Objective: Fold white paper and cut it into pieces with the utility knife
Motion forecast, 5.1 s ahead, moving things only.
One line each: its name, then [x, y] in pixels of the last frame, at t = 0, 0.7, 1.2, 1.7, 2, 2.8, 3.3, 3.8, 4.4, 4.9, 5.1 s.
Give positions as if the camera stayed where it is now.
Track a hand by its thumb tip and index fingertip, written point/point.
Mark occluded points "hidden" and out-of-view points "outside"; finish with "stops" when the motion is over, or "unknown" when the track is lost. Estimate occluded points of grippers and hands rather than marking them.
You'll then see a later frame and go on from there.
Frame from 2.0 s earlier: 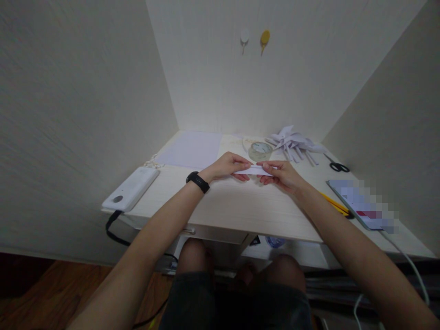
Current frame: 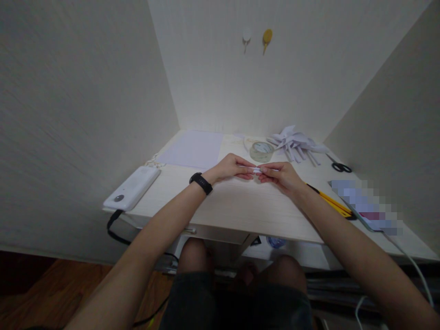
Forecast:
white paper strip: [256, 171] [257, 169] [257, 170] [256, 166] [256, 166] [255, 173] [255, 174] [254, 174] [256, 174] [238, 160] [239, 158]
left hand: [257, 173]/[257, 168] [255, 175]/[256, 169] [257, 173]/[256, 169] [251, 169]/[253, 166] [251, 167]/[252, 166] [250, 176]/[250, 176] [249, 177]/[251, 178] [248, 176]/[249, 179] [250, 176]/[250, 178] [238, 164]/[239, 167] [238, 162]/[240, 165]
right hand: [261, 170]/[258, 168] [258, 174]/[258, 169] [258, 172]/[259, 168] [261, 169]/[262, 165] [259, 168]/[261, 165] [257, 175]/[256, 177] [257, 178]/[258, 181] [258, 180]/[257, 181] [258, 177]/[258, 178] [299, 158]/[308, 155] [312, 159]/[324, 159]

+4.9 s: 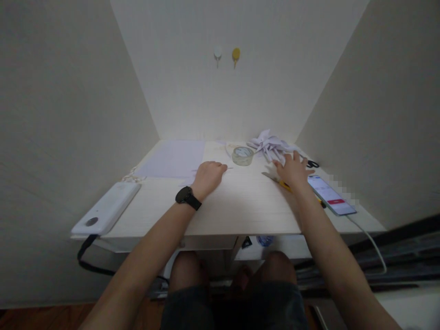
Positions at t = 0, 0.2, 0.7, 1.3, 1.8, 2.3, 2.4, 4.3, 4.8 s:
white paper strip: [221, 167] [222, 165] [219, 158] [225, 152] [230, 153] [231, 153] [231, 153] [224, 146] [237, 162]
yellow utility knife: [285, 185] [285, 185] [285, 185] [286, 183] [268, 170] [257, 167] [257, 167] hidden [281, 179]
left hand: [221, 170]/[223, 173] [222, 169]/[224, 172] [220, 160]/[219, 160] [231, 156]/[227, 154] [234, 154]/[231, 156] [235, 155]/[231, 157] [235, 155]/[232, 157] [232, 145]/[230, 149] [244, 164]/[239, 168]
right hand: [276, 160]/[283, 156] [287, 159]/[297, 159] [275, 165]/[279, 164] [289, 187]/[292, 192] [268, 178]/[270, 177] [258, 173]/[263, 164] [259, 172]/[264, 163] unknown

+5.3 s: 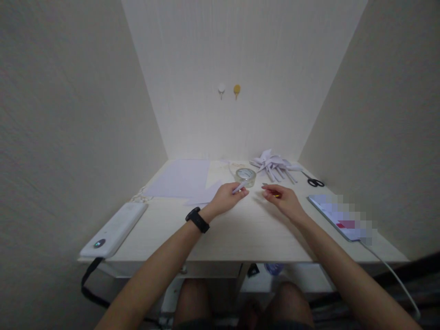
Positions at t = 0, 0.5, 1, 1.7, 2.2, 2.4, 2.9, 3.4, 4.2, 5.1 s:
white paper strip: [239, 188] [239, 189] [240, 194] [247, 192] [247, 190] [246, 191] [246, 194] stops
left hand: [248, 192]/[244, 197] [249, 194]/[248, 192] [248, 198]/[246, 196] [243, 194]/[245, 193] [242, 191]/[241, 192] [241, 191]/[241, 194] [244, 196]/[244, 197] [243, 195]/[244, 199] [242, 195]/[242, 201] [238, 195]/[238, 196]
right hand: [264, 193]/[262, 190] [255, 187]/[258, 189] [241, 195]/[243, 181] [251, 192]/[257, 182] [251, 190]/[258, 182] [251, 190]/[257, 182] [248, 192]/[254, 187] stops

